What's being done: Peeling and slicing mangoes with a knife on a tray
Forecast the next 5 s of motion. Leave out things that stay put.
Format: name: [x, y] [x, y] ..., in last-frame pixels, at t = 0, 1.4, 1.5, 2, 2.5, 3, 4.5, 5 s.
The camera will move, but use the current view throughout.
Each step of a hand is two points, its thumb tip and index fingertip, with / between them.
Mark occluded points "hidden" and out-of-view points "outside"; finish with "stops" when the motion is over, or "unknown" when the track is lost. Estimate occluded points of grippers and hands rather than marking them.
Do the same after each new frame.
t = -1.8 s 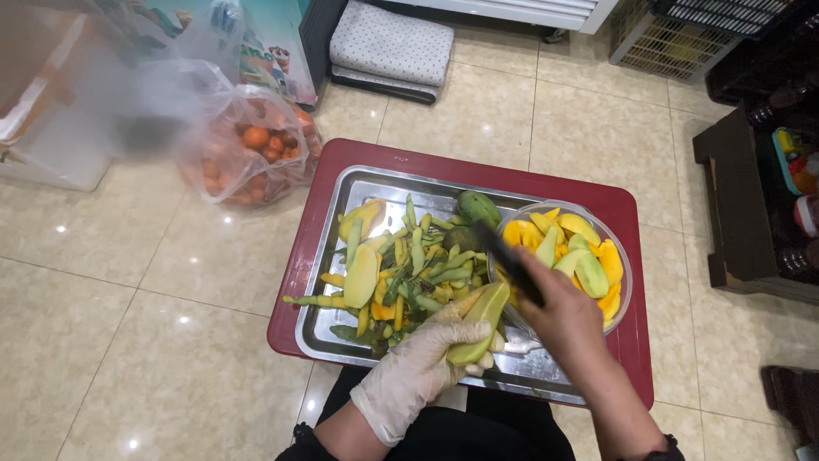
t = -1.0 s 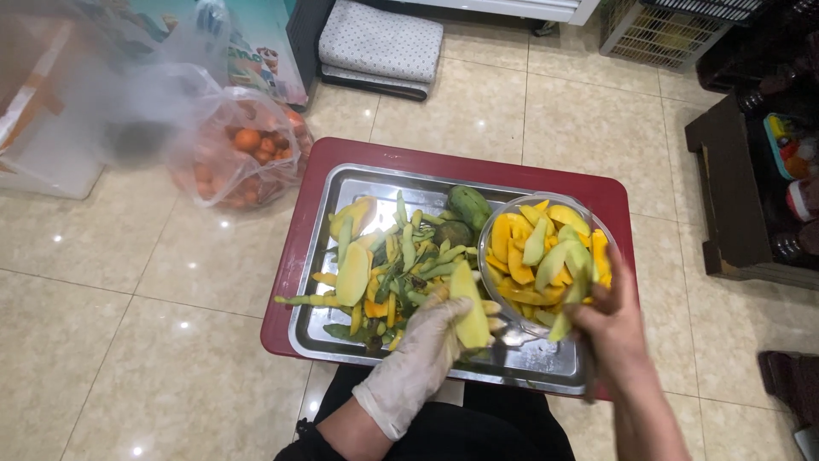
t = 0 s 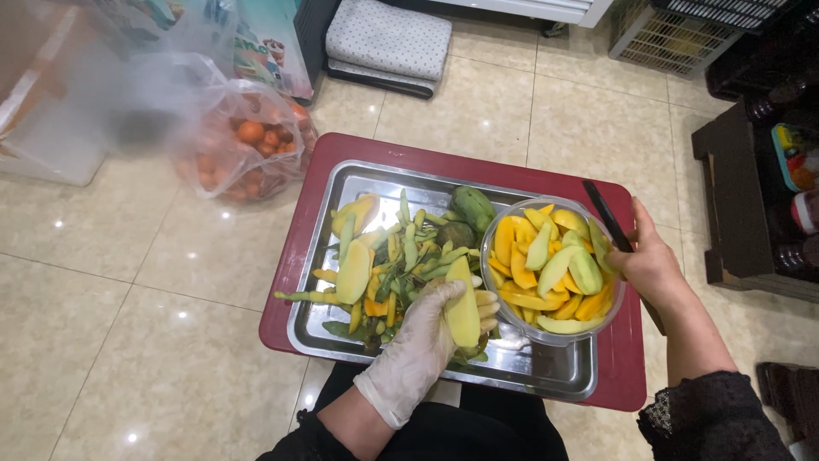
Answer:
dark-bladed knife: [613, 228] [474, 328] [470, 326] [458, 325] [445, 304] [451, 303] [568, 249] [560, 289]
long pale green mango piece: [462, 303] [455, 277] [454, 277] [445, 301] [448, 322] [445, 326] [465, 329] [536, 300]
left hand: [462, 282]/[472, 280] [449, 264]/[463, 242] [451, 262]/[461, 245] [436, 248]/[460, 225] [441, 270]/[469, 255] [451, 325]/[462, 253] [491, 359]/[477, 279] [555, 346]/[505, 262]
right hand: [611, 257]/[631, 199] [483, 360]/[485, 296] [481, 354]/[481, 299] [473, 370]/[479, 299] [471, 354]/[468, 307] [478, 373]/[478, 291] [551, 283]/[577, 225] [531, 316]/[556, 249]

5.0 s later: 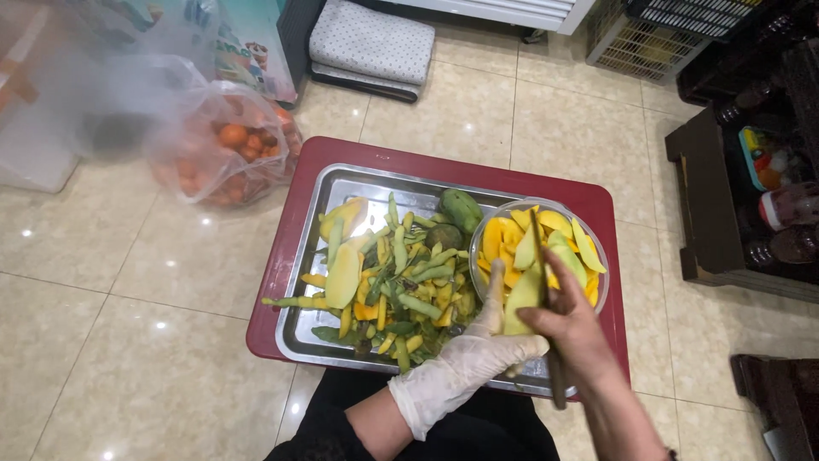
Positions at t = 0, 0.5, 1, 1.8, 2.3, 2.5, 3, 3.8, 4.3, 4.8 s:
dark-bladed knife: [545, 288] [565, 220] [587, 224] [543, 254] [562, 265] [584, 263] [603, 313] [522, 308] [421, 317] [420, 310]
long pale green mango piece: [525, 298] [572, 264] [574, 248] stops
wide oval pale green mango piece: [569, 264] [569, 264] [569, 264] [567, 275] [566, 282] [565, 285] [569, 296] [452, 279] [393, 277] [402, 286]
left hand: [542, 344]/[492, 263] [499, 329]/[505, 285] [497, 334]/[503, 293] [496, 333]/[506, 300] [495, 332]/[505, 302] [512, 331]/[516, 287] [527, 317]/[529, 277] [443, 245]/[448, 220] [375, 242]/[389, 219] [399, 255]/[402, 230]
right hand: [519, 315]/[541, 249] [578, 250]/[588, 187] [588, 261]/[612, 201] [555, 290]/[574, 228] [566, 302]/[606, 235] [580, 303]/[626, 242] [590, 315]/[626, 276] [523, 331]/[526, 273] [436, 355]/[439, 291] [434, 342]/[441, 281]

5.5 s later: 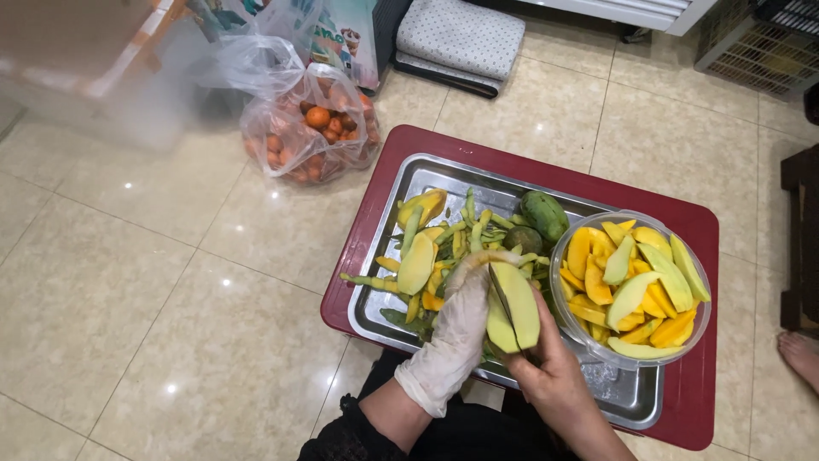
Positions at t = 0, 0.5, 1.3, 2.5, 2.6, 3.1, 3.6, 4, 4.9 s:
dark-bladed knife: [504, 305] [514, 289] [549, 314] [724, 367] [720, 367] [717, 369] [783, 364] [759, 380] [689, 330]
wide oval pale green mango piece: [512, 307] [523, 316] [531, 346] [618, 237] [615, 242] [619, 246] [610, 232] stops
dark green whole mango: [523, 241] [523, 241] [523, 241] [523, 241] [523, 241] [523, 241] [523, 241] [523, 237] [497, 215]
left hand: [489, 261]/[511, 260] [503, 309]/[520, 263] [545, 360]/[548, 351] [617, 259]/[603, 221] [611, 253]/[600, 227] [633, 227]/[616, 208] [467, 191]/[469, 165] [522, 227]/[517, 231] [501, 207]/[496, 197]
right hand: [502, 354]/[529, 284] [524, 356]/[546, 275] [581, 357]/[600, 278] [696, 390]/[730, 355] [692, 391]/[725, 357] [684, 390]/[738, 356] [788, 392]/[768, 343] [752, 399]/[712, 394] [704, 366]/[694, 303]

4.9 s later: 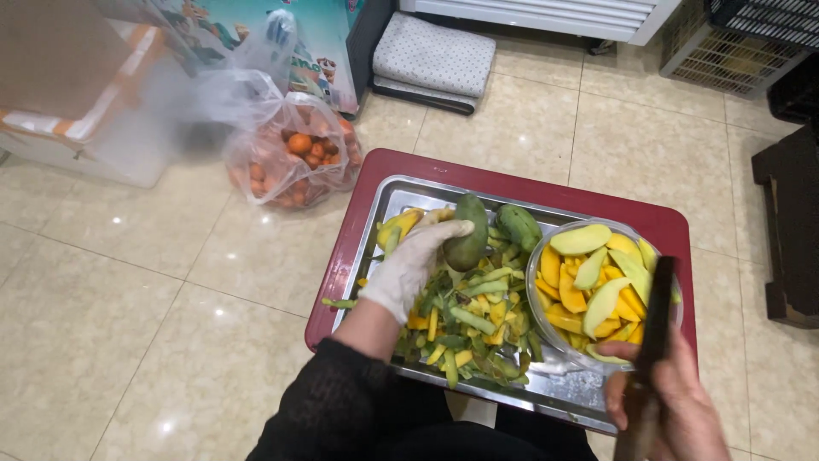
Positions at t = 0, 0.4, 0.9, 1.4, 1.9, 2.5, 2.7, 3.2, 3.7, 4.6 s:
dark-bladed knife: [654, 333] [492, 344] [477, 364] [480, 360] [464, 343] [466, 319] [488, 337] [487, 353] [467, 322] [445, 292]
dark green whole mango: [467, 232] [477, 286] [472, 325] [470, 329] [468, 324] [463, 338] [462, 334] [449, 302] [452, 309] [453, 321]
left hand: [468, 224]/[465, 214] [458, 263]/[467, 260] [454, 296]/[467, 296] [450, 308]/[445, 297] [435, 304]/[422, 290] [450, 302]/[436, 289] [445, 306]/[435, 283] [433, 277]/[436, 278] [431, 285]/[442, 277] [445, 278]/[447, 282]
right hand: [668, 368]/[659, 306] [511, 390]/[524, 313] [490, 407]/[497, 327] [492, 407]/[499, 334] [475, 383]/[492, 325] [481, 366]/[484, 315] [494, 361]/[479, 317] [484, 373]/[496, 314] [470, 350]/[476, 300] [464, 317]/[460, 282]

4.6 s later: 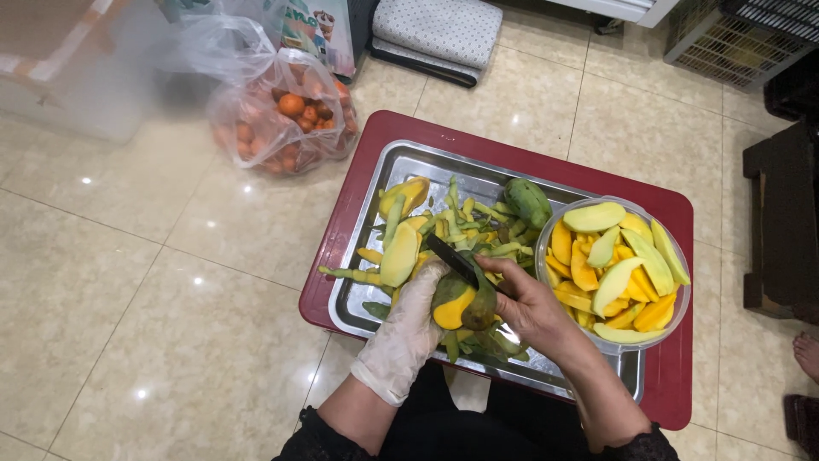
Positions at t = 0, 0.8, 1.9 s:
dark-bladed knife: [458, 262] [465, 257] [467, 246]
left hand: [457, 249]/[457, 253] [458, 263]/[463, 266] [460, 281]/[465, 251]

